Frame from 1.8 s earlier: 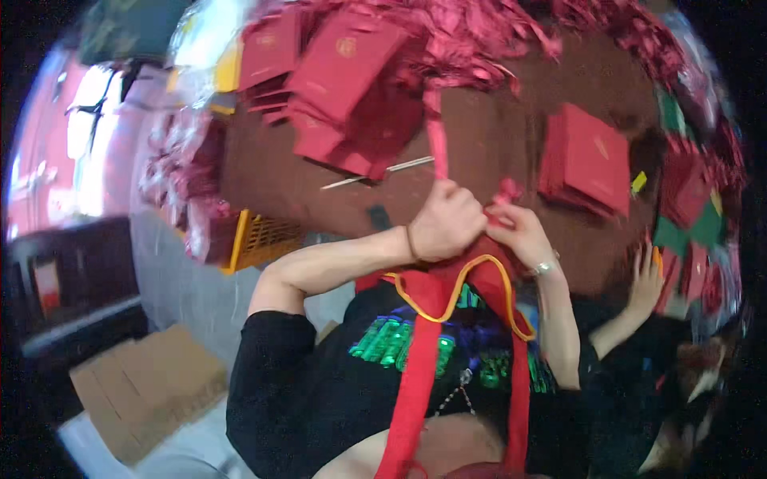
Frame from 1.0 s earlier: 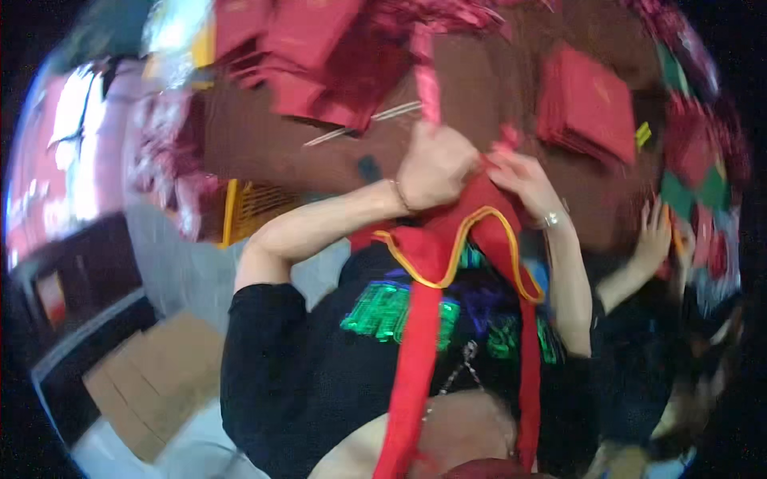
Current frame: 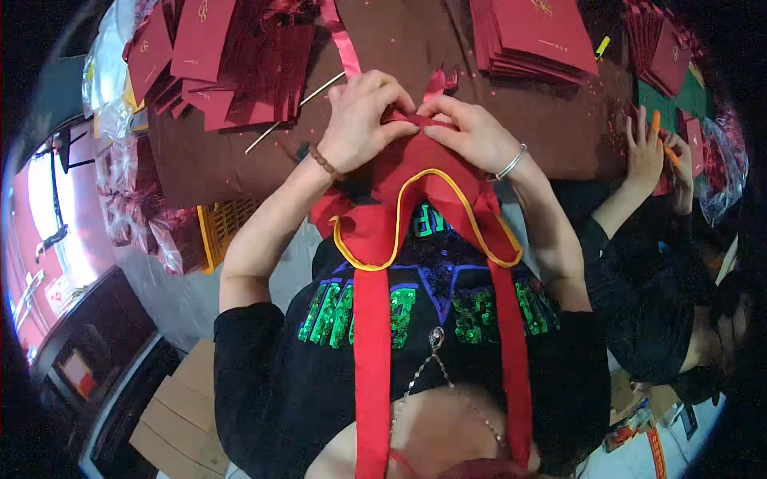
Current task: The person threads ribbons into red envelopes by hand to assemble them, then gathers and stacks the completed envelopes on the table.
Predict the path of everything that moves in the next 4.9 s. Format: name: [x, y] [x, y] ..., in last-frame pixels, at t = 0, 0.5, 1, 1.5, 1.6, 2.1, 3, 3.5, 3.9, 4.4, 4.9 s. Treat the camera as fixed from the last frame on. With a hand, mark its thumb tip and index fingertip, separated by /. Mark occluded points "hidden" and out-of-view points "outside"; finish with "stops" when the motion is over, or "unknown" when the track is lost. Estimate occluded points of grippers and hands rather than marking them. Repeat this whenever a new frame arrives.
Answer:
red paper gift envelope with gold logo: [417, 156] [411, 161] [410, 160] [415, 153] [411, 152] [430, 158] [429, 150] [450, 152] [445, 154] stops
pink satin ribbon: [346, 54] [357, 58] [353, 54] [371, 117] [351, 68] [378, 112] [366, 107] [388, 97] [363, 98] [367, 109] [364, 111]
left hand: [412, 128]/[407, 107] [413, 103]/[405, 101] [416, 124]/[409, 123] [415, 75]/[412, 71] [410, 102]/[406, 97] [377, 60]/[365, 57] [362, 36]/[358, 27] [444, 134]/[446, 118] [432, 131]/[437, 121] [445, 137]/[454, 123] [440, 141]/[449, 123]
right hand: [427, 133]/[423, 117] [426, 142]/[433, 128] [423, 144]/[431, 129] [425, 137]/[433, 121] [427, 133]/[436, 116] [481, 152]/[488, 136] [468, 132]/[469, 122] [468, 129]/[466, 123] [459, 137]/[461, 128] stops

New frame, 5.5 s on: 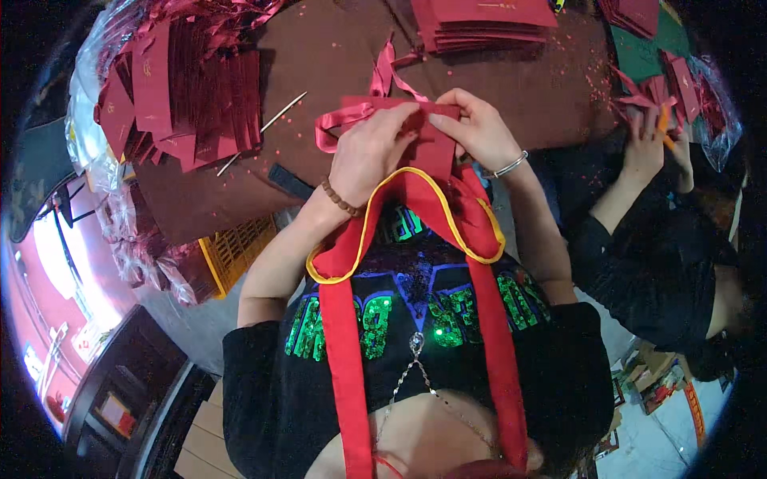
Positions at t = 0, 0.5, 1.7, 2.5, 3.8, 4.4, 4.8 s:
red paper gift envelope with gold logo: [416, 144] [417, 143] [408, 159] [379, 158] [379, 166] stops
pink satin ribbon: [330, 126] [330, 125] [317, 143] [348, 168] [344, 172] [343, 173] [354, 163]
left hand: [410, 138]/[408, 120] [415, 131]/[409, 122] [410, 135]/[402, 119] [403, 118]/[399, 113] [388, 65]/[388, 72] [364, 91]/[372, 86] [397, 94]/[389, 98]
right hand: [432, 119]/[433, 112] [433, 123]/[433, 115] [428, 146]/[422, 125] [417, 152]/[418, 126] [412, 147]/[415, 133] [414, 144]/[416, 130] [412, 145]/[415, 126]

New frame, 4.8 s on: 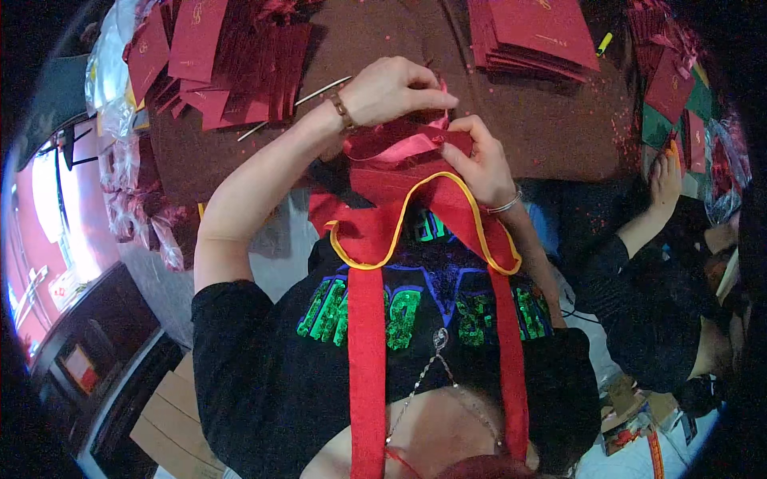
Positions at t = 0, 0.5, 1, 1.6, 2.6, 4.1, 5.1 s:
red paper gift envelope with gold logo: [405, 168] [404, 157] [421, 136] [363, 66] [426, 134] [428, 131] [417, 125]
pink satin ribbon: [383, 154] [393, 87] [448, 85] outside [444, 85] [435, 83] [406, 78]
left hand: [441, 98]/[430, 100] [424, 37]/[422, 42] [401, 119]/[414, 104] [333, 131]/[358, 70] [376, 46]/[373, 33] [397, 117]/[379, 64] [374, 100]/[367, 71]
right hand: [442, 149]/[448, 133] [434, 160]/[452, 125] [463, 122]/[479, 107] [488, 86]/[474, 70] [461, 114]/[468, 82] [478, 147]/[490, 117] [465, 85]/[443, 74]

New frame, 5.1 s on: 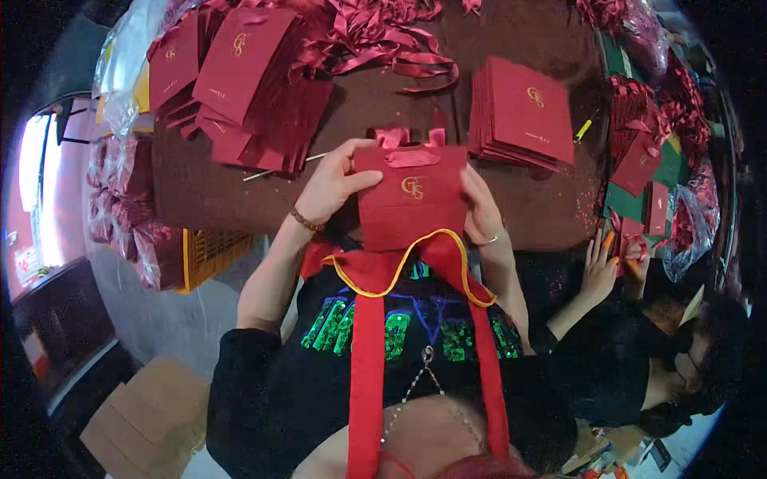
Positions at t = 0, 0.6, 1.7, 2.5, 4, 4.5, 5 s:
red paper gift envelope with gold logo: [411, 195] [398, 187] [398, 149] [362, 159] stops
pink satin ribbon: [410, 153] [412, 139] [394, 103] hidden hidden [394, 103] hidden
stack of red envelopes with ribbon handles: [255, 90] [255, 90] [255, 90] [277, 80] [294, 94] [198, 196] [187, 152]
left hand: [381, 170]/[377, 140] [363, 128]/[381, 124] [376, 142]/[359, 102] [234, 80]/[216, 77] [267, 89]/[255, 68] [172, 206]/[174, 182] [161, 153]/[168, 128]
right hand: [458, 166]/[441, 152] [438, 144]/[426, 139] [473, 159]/[463, 154] [278, 33]/[347, 3] [317, 52]/[341, 28] [207, 161]/[226, 99] [199, 71]/[243, 42]

